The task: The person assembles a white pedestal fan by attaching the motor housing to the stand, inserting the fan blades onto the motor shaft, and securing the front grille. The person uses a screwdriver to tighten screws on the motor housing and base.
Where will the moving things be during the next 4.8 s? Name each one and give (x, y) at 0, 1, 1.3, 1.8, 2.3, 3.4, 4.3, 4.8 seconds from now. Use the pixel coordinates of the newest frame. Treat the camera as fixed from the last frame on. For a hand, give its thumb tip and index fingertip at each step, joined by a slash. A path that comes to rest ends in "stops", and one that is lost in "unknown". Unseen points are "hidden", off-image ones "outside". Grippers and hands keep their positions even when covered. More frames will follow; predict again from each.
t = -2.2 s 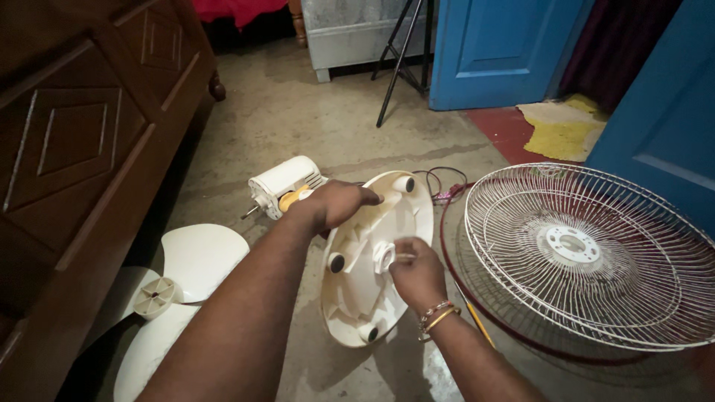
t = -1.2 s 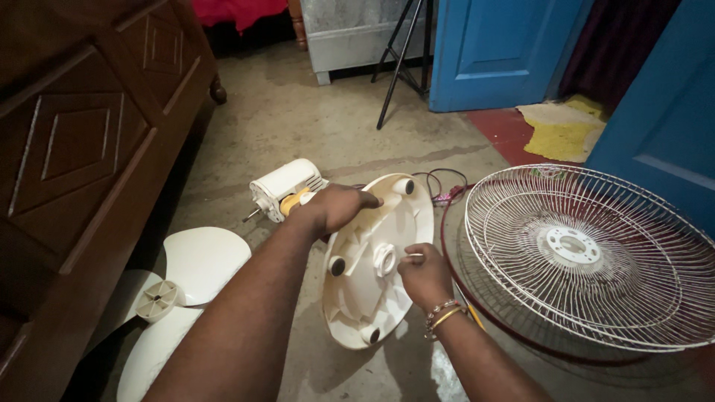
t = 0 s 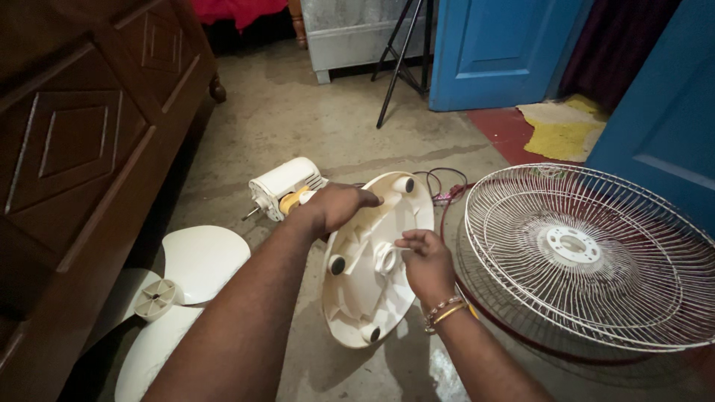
right hand: (403, 254)/(404, 237) (407, 251)/(409, 240) (397, 257)/(401, 242) (408, 252)/(410, 237) (402, 259)/(402, 252) (388, 267)/(390, 252) (384, 269)/(386, 253) (396, 242)/(405, 237)

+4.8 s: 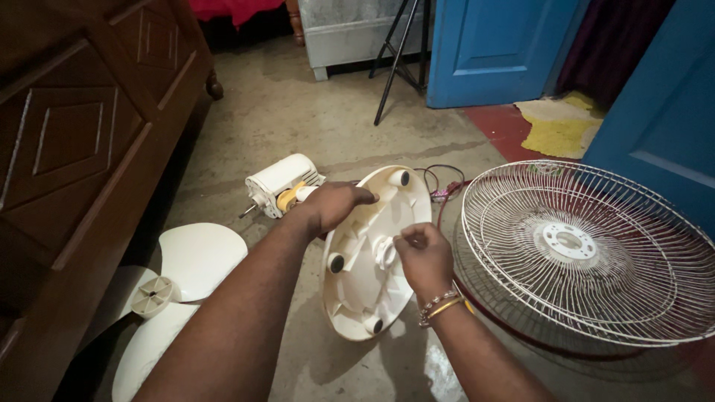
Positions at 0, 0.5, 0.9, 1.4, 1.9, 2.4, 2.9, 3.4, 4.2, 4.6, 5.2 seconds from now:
white plastic lobed locking nut: (384, 252) (384, 252) (382, 252) (386, 251) (386, 250) (388, 251) (406, 232) (407, 243) (301, 362) (199, 382) (193, 380)
left hand: (373, 196)/(368, 199) (374, 195)/(368, 200) (375, 196)/(369, 201) (375, 193)/(368, 199) (375, 194)/(367, 199) (376, 194)/(368, 201) (371, 192)/(365, 198) (371, 211)/(349, 193) (305, 389)/(298, 334) (206, 396)/(194, 364) (203, 381)/(191, 365)
right hand: (395, 238)/(404, 233) (384, 242)/(393, 239) (383, 233)/(385, 227) (401, 248)/(400, 237) (376, 262)/(392, 237) (378, 263)/(392, 247) (397, 233)/(415, 219) (403, 254)/(414, 231) (299, 384)/(312, 344) (328, 346)/(335, 332) (351, 334)/(356, 328)

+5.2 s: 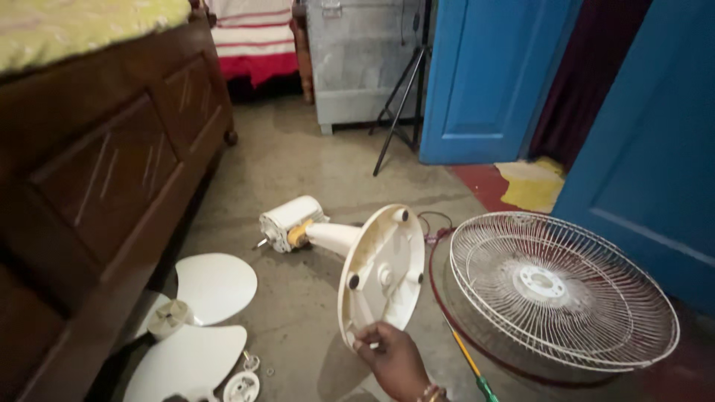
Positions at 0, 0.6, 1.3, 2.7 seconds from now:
white fan stand with round base and motor: (369, 260) (369, 260) (369, 260) (383, 248)
left hand: (211, 397)/(199, 383) outside (244, 363)/(224, 359) (367, 242)/(360, 242)
right hand: (356, 345)/(359, 341) (354, 352)/(355, 347) (383, 318)/(382, 319) (375, 260)/(365, 274)

